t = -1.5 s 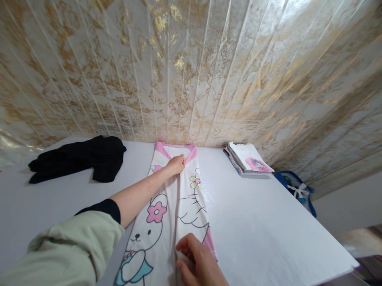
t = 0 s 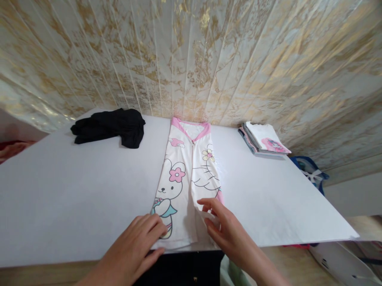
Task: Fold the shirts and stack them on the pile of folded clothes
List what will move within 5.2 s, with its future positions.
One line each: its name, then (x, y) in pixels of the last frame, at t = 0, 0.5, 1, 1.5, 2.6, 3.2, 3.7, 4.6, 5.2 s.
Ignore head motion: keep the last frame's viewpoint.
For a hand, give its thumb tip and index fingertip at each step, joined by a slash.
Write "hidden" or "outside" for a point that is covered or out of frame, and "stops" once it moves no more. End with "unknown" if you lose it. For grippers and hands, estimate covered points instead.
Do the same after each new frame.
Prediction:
left hand: (160, 245)/(165, 240) (151, 241)/(150, 249) (165, 232)/(166, 233) (188, 224)/(190, 227) (188, 138)/(191, 138) (187, 138)/(189, 138) (191, 141)/(192, 143) (192, 152)/(196, 154) (185, 195)/(192, 199)
right hand: (212, 222)/(199, 204) (210, 224)/(198, 213) (199, 235)/(191, 227) (215, 220)/(211, 220) (198, 139)/(193, 138) (193, 141)/(194, 142) (196, 142)/(194, 137) (210, 156)/(205, 154) (217, 187)/(212, 188)

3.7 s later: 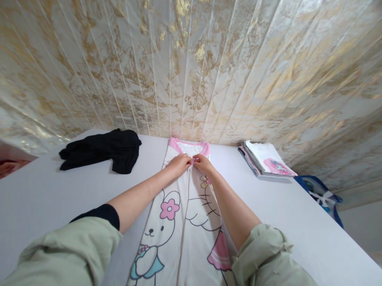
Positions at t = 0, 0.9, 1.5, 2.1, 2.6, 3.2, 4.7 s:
white and pink cartoon T-shirt: (184, 208) (184, 210) (185, 211) (185, 212) (185, 214) (187, 213) (186, 217)
left hand: (189, 164)/(190, 166) (189, 178)/(194, 180) (180, 241)/(187, 246) (150, 221)/(148, 227) (171, 257)/(173, 259) (182, 262)/(188, 263) (164, 281)/outside
right hand: (194, 164)/(192, 159) (210, 182)/(204, 179) (219, 225)/(212, 226) (223, 231)/(227, 237) (209, 245)/(204, 243) (201, 254)/(194, 227) (198, 285)/(183, 264)

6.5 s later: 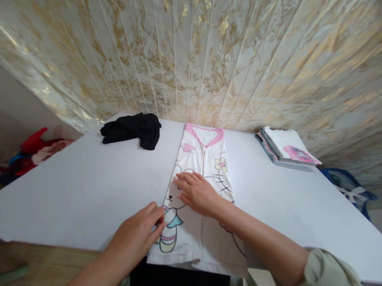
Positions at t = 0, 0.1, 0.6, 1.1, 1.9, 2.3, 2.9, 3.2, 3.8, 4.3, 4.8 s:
white and pink cartoon T-shirt: (202, 186) (201, 186) (199, 186) (200, 186) (202, 172) (203, 172) (202, 172) (202, 172) (201, 186) (200, 182) (198, 173)
left hand: (163, 224)/(161, 230) (162, 230)/(160, 235) (178, 269)/(188, 244) (175, 252)/(187, 253) (179, 183)/(179, 180) (174, 187)/(176, 176) (176, 214)/(186, 209) (172, 214)/(182, 206) (160, 218)/(170, 217) (183, 155)/(182, 158) (185, 142)/(182, 146)
right hand: (179, 194)/(173, 181) (174, 185)/(169, 172) (202, 258)/(193, 232) (213, 257)/(202, 252) (231, 192)/(226, 187) (234, 190)/(231, 192) (234, 221)/(223, 216) (234, 211)/(225, 209) (244, 225)/(237, 227) (234, 157)/(233, 163) (221, 150)/(222, 153)

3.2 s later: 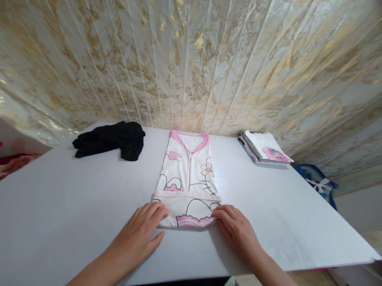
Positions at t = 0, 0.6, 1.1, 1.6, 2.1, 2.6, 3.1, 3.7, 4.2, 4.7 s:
white and pink cartoon T-shirt: (188, 181) (187, 197) (185, 192) (185, 182) (186, 177) (185, 175) (185, 172) stops
left hand: (157, 231)/(168, 220) (143, 239)/(155, 235) (167, 166)/(166, 168) (170, 151)/(167, 155) (167, 151)/(165, 154) (165, 148)/(164, 152) (163, 147)/(165, 149) (162, 148)/(161, 151) (160, 146)/(158, 142) (163, 145)/(158, 144)
right hand: (221, 218)/(212, 217) (230, 233)/(223, 235) (217, 164)/(217, 169) (206, 156)/(208, 159) (206, 155)/(207, 157) (206, 153)/(207, 156) (206, 149)/(206, 152) (204, 149)/(204, 152) (205, 149)/(207, 144) (203, 150)/(204, 144)

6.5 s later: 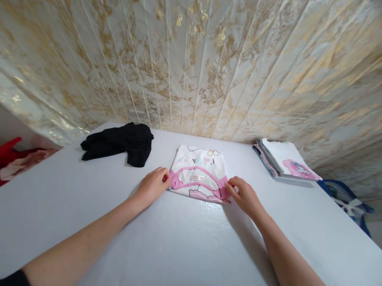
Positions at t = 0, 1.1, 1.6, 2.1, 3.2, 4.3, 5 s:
left hand: (168, 179)/(169, 182) (216, 197)/(216, 195) (225, 179)/(225, 183) (224, 183)/(225, 186) (225, 186)/(227, 189) (229, 192)/(228, 193) (223, 188)/(224, 190)
right hand: (227, 185)/(228, 192) (233, 189)/(231, 190) (232, 190)/(231, 181) (234, 192)/(233, 188) (231, 193)/(231, 186) (234, 185)/(236, 193) (230, 187)/(230, 181)

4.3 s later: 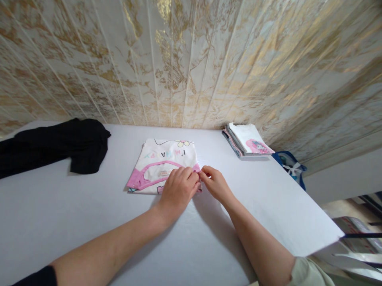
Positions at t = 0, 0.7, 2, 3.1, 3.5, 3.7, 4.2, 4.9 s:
left hand: (195, 182)/(195, 182) (191, 178)/(192, 180) (188, 182)/(188, 185) (194, 191)/(201, 190) (168, 189)/(178, 188) (121, 188)/(130, 182) (124, 190)/(132, 180) (132, 182)/(132, 176)
right hand: (201, 173)/(203, 180) (198, 176)/(198, 170) (201, 175)/(202, 181) (200, 173)/(201, 174) (202, 170)/(202, 172) (191, 175)/(190, 176) (141, 188)/(140, 187) (139, 180)/(141, 181)

